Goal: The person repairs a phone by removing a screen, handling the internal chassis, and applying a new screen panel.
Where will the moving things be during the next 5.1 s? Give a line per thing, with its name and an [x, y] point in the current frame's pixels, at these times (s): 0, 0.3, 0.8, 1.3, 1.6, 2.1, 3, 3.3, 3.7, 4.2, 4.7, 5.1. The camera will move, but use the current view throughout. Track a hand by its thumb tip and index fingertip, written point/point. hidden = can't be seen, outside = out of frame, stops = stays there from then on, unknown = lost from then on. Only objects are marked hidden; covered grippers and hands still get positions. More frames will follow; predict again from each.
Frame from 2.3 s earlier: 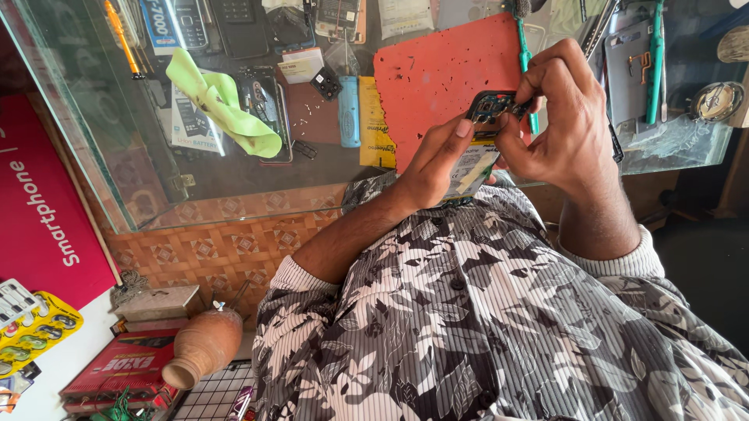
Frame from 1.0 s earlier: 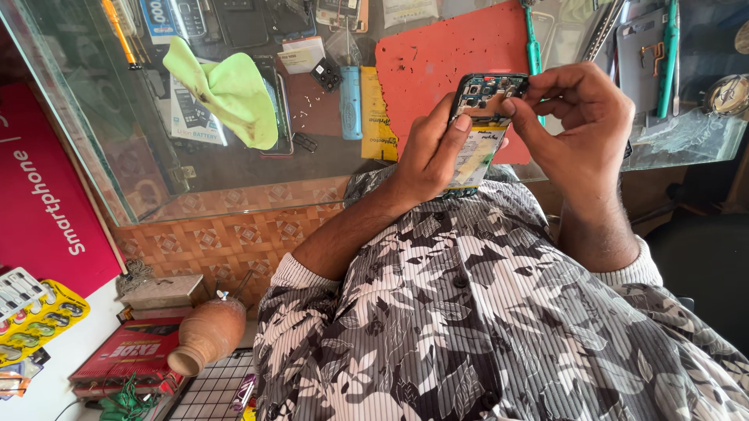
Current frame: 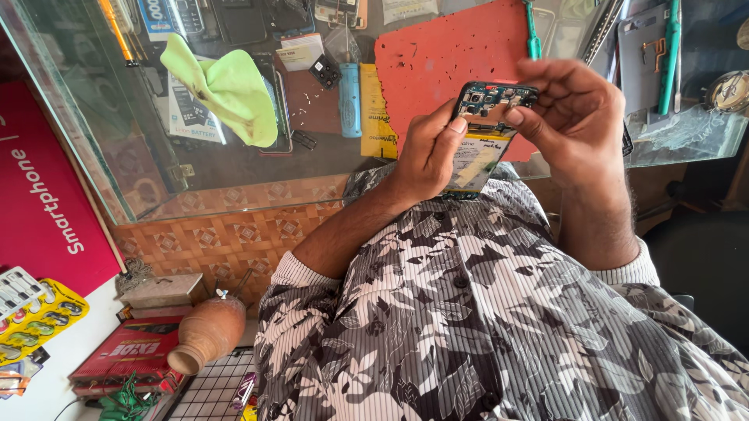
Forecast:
left hand: [460, 120]/[485, 108] [463, 121]/[491, 106] [482, 130]/[491, 126] [474, 128]/[492, 109] [470, 130]/[480, 107] [475, 135]/[482, 107] [469, 122]/[476, 101] [472, 123]/[476, 95] [466, 117]/[476, 93] [464, 113]/[474, 98] [456, 105]/[475, 95] [461, 111]/[476, 101]
right hand: [514, 111]/[528, 82] [514, 112]/[526, 99] [510, 111]/[515, 101] [526, 89]/[525, 91] [503, 125]/[506, 84] [492, 126]/[504, 94] [513, 127]/[511, 85] [506, 119]/[514, 92] [517, 123]/[511, 90] [523, 119]/[516, 88] [534, 117]/[523, 95] [527, 114]/[526, 111]

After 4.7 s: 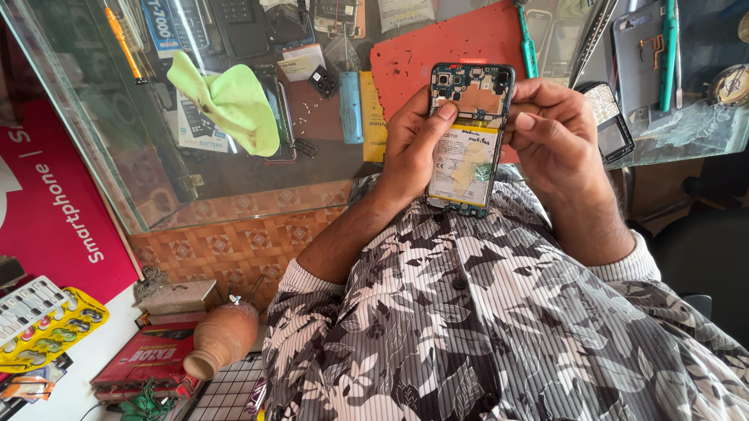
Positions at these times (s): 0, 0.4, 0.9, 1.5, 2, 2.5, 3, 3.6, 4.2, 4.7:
opened smartphone with exposed battery and new screen: [466, 138] [470, 139] [467, 144] [462, 139] [476, 117] [450, 129] [448, 132] [451, 133] [451, 134] [455, 139]
left hand: [447, 110]/[465, 99] [451, 116]/[467, 106] [446, 111]/[469, 102] [440, 101]/[463, 93] [426, 122]/[442, 41] [448, 108]/[421, 83] [456, 109]/[425, 86] [460, 113]/[429, 91] [451, 111]/[426, 92] [456, 119]/[424, 94]
right hand: [524, 119]/[512, 98] [518, 117]/[517, 114] [535, 126]/[514, 116] [526, 130]/[507, 111] [495, 117]/[478, 78] [484, 122]/[479, 116] [474, 130]/[478, 137] [480, 133]/[486, 141] [477, 135]/[481, 141] [481, 137]/[486, 144]

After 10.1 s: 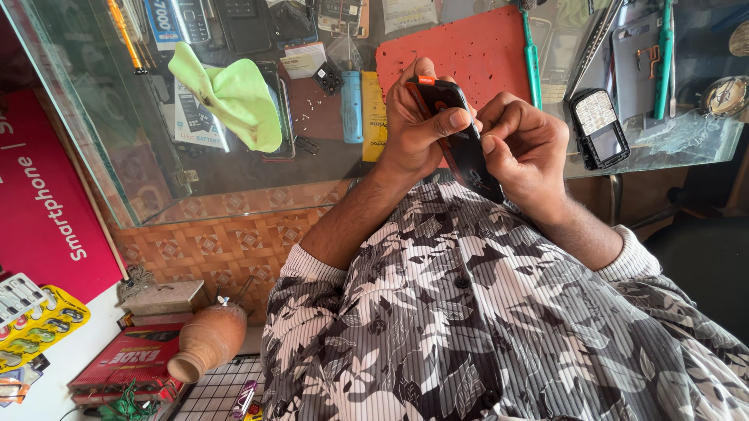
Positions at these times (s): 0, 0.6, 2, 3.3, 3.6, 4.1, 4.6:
opened smartphone with exposed battery and new screen: [460, 139] [459, 133] [492, 61] [481, 69] [473, 65] [473, 57] [475, 54]
left hand: [463, 114]/[431, 97] [463, 102]/[431, 92] [493, 32]/[481, 16] [445, 8]/[507, 7] [437, 0]/[506, 4] outside outside
right hand: [484, 139]/[492, 147] [482, 131]/[490, 137] [494, 91]/[516, 68] [488, 78]/[492, 56] [494, 73]/[489, 62] [505, 71]/[489, 61] [501, 92]/[489, 66]

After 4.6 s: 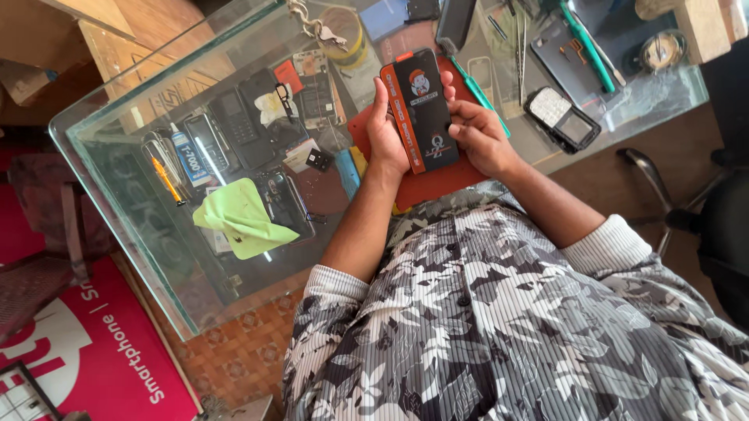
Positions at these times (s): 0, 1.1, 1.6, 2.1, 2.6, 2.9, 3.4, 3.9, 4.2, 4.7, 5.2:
opened smartphone with exposed battery and new screen: [420, 111] [426, 123] [452, 133] [460, 144] [449, 120] [413, 131] [435, 164] [470, 159] [470, 155] [472, 142] [473, 142]
left hand: [372, 79]/[431, 66] [371, 94]/[438, 71] [381, 109]/[464, 75] [399, 144]/[460, 100] [446, 131]/[416, 74] [444, 160]/[418, 59] [431, 211]/[474, 131] [459, 225]/[482, 133] [467, 215]/[474, 132] [473, 206]/[482, 114] [470, 195]/[471, 119]
right hand: [454, 131]/[437, 115] [448, 141]/[448, 129] [474, 161]/[471, 135] [483, 169]/[483, 147] [470, 144]/[477, 128] [443, 193]/[445, 162] [477, 157]/[491, 91] [459, 177]/[473, 127] [457, 176]/[476, 129] [464, 157]/[460, 110] [467, 155]/[474, 122]

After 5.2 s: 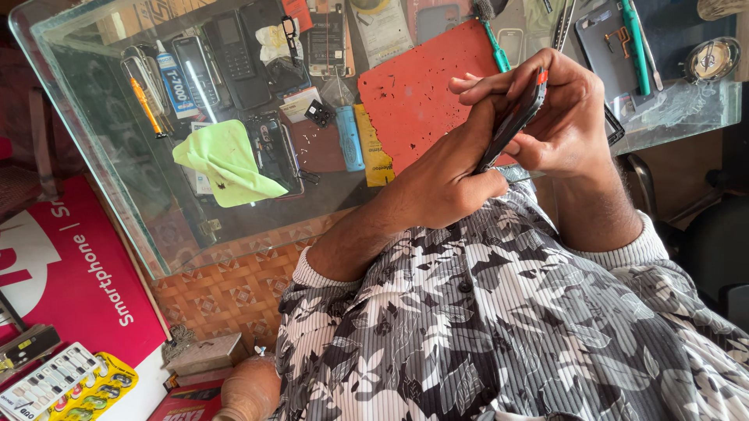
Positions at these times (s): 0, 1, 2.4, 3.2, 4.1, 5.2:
opened smartphone with exposed battery and new screen: [513, 123] [498, 96] [511, 96] [507, 92] [523, 94] [522, 98]
left hand: [497, 181]/[512, 96] [501, 103]/[519, 83] [506, 109]/[523, 79] [504, 89]/[529, 80] [516, 117]/[530, 86] [517, 118]/[534, 87]
right hand: [506, 137]/[520, 100] [562, 72]/[574, 45] [550, 84]/[571, 65] [545, 73]/[549, 76] [551, 81]/[569, 60] [552, 85]/[576, 69]

